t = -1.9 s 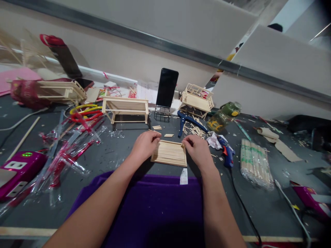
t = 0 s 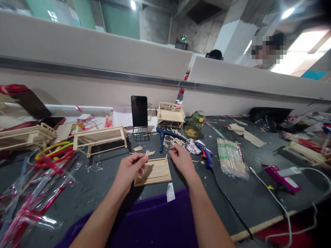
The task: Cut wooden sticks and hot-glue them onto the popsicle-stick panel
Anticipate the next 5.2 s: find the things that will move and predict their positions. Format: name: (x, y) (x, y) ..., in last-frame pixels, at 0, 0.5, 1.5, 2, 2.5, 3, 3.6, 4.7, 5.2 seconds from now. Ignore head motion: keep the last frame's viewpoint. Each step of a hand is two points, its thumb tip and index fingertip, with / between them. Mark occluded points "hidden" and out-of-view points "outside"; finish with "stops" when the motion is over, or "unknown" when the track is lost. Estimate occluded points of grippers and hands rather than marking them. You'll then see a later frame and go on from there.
blue hot glue gun: (206, 154) (206, 152) (203, 151) (199, 141) (177, 146) (170, 153) (167, 155) stops
short wooden stick pieces: (147, 154) (149, 155) (148, 155) (147, 155) (141, 152) (140, 152) stops
left hand: (150, 158)/(149, 159) (152, 159)/(151, 160) (151, 159)/(151, 160) (149, 158)/(150, 161) (144, 154)/(146, 158) (144, 154)/(144, 157) stops
right hand: (173, 152)/(171, 151) (206, 159)/(209, 160) (201, 153)/(200, 154) (194, 147)/(196, 143) (168, 157)/(169, 153) (163, 163)/(164, 158) (160, 166)/(161, 162) stops

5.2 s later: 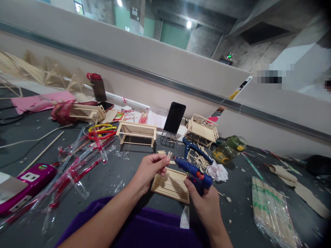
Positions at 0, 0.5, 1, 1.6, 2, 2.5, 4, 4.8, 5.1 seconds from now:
blue hot glue gun: (195, 173) (195, 173) (196, 173) (210, 167) (209, 168) (208, 168) (201, 165) (199, 165) (206, 164)
short wooden stick pieces: (169, 155) (170, 155) (169, 155) (185, 175) (187, 178) (186, 179) (179, 169) (180, 171) (180, 173)
left hand: (171, 160)/(171, 161) (172, 160)/(171, 161) (171, 159)/(171, 161) (187, 179)/(183, 182) (188, 184)/(184, 186) (189, 185)/(185, 188) (180, 170)/(179, 174) (182, 174)/(180, 176) (183, 176)/(181, 178)
right hand: (186, 182)/(186, 178) (185, 181)/(186, 178) (186, 182)/(187, 178) (194, 175)/(193, 172) (193, 176)/(194, 173) (192, 175)/(194, 173) (193, 170)/(194, 169) (191, 169)/(193, 169) (193, 169)/(196, 168)

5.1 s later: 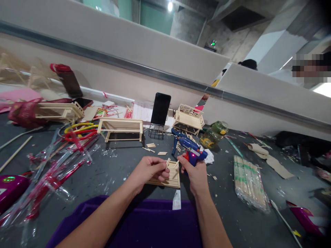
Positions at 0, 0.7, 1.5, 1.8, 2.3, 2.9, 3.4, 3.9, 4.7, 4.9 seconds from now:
left hand: (171, 164)/(170, 167) (174, 168)/(175, 171) (174, 169)/(174, 168) (174, 168)/(175, 168) (173, 165)/(173, 162) (173, 164)/(172, 161) (171, 161)/(170, 159) (166, 159)/(166, 156) (168, 162)/(168, 160) (169, 162)/(170, 161)
right hand: (181, 157)/(183, 155) (176, 159)/(179, 158) (180, 159)/(181, 158) (177, 160)/(179, 159) (181, 159)/(179, 156) (180, 159)/(180, 158) (178, 160)/(178, 157) (177, 160)/(176, 156) (177, 161)/(177, 157) (177, 161)/(177, 159)

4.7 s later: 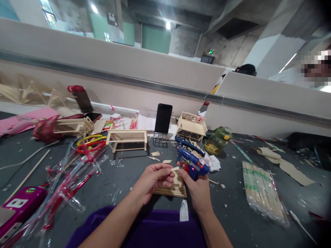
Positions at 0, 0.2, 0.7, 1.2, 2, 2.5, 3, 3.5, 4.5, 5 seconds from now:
blue hot glue gun: (193, 163) (194, 163) (194, 161) (186, 167) (182, 169) (181, 168) (181, 169) (180, 169) (181, 169) (185, 168)
short wooden stick pieces: (175, 169) (175, 169) (177, 170) (161, 155) stops
left hand: (172, 171)/(173, 168) (174, 170)/(174, 169) (177, 172)/(175, 170) (160, 158)/(160, 157) stops
right hand: (182, 169)/(182, 165) (181, 169)/(182, 167) (182, 168)/(183, 167) (177, 174)/(179, 169) (174, 176)/(176, 171) (174, 177)/(175, 172) (175, 176)/(175, 172) (174, 177)/(175, 174) (174, 177)/(176, 173) (177, 175)/(178, 172)

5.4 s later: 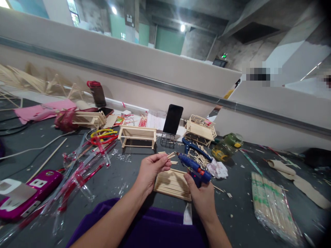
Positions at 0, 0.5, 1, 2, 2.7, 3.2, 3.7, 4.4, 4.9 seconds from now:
blue hot glue gun: (197, 169) (223, 166) (223, 170) (226, 173) stops
short wooden stick pieces: (171, 156) (172, 156) (174, 158) (182, 170) (183, 171) (185, 171) stops
left hand: (170, 157)/(169, 156) (171, 157)/(170, 157) (172, 160)/(171, 158) (181, 169)/(180, 172) (182, 168)/(181, 170) (183, 171)/(183, 169) (184, 171)/(182, 168) (185, 174)/(183, 171) (184, 173)/(183, 171)
right hand: (186, 175)/(186, 173) (219, 167)/(218, 168) (223, 168)/(232, 174) (187, 173)/(185, 168) (188, 173)/(187, 171) (191, 172)/(190, 170) (193, 172)/(189, 166) stops

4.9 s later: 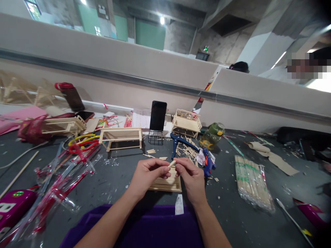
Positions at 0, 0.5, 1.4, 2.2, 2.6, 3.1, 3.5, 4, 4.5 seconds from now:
short wooden stick pieces: (172, 164) (171, 164) (172, 165) (172, 164) (172, 164) (171, 165) (171, 165) (172, 165) (181, 163)
left hand: (170, 168)/(169, 166) (168, 165)/(168, 162) (169, 166)/(170, 164) (169, 167)/(170, 164) (169, 168)/(169, 165) (168, 166)/(169, 164) (169, 167)/(169, 165) (171, 170)/(171, 164) (158, 160)/(160, 156)
right hand: (178, 165)/(174, 160) (178, 165)/(176, 161) (178, 164)/(177, 161) (178, 165)/(174, 162) (177, 166)/(174, 164) (177, 164)/(175, 162) (178, 164)/(176, 162) (179, 164)/(177, 159) (186, 162)/(183, 160)

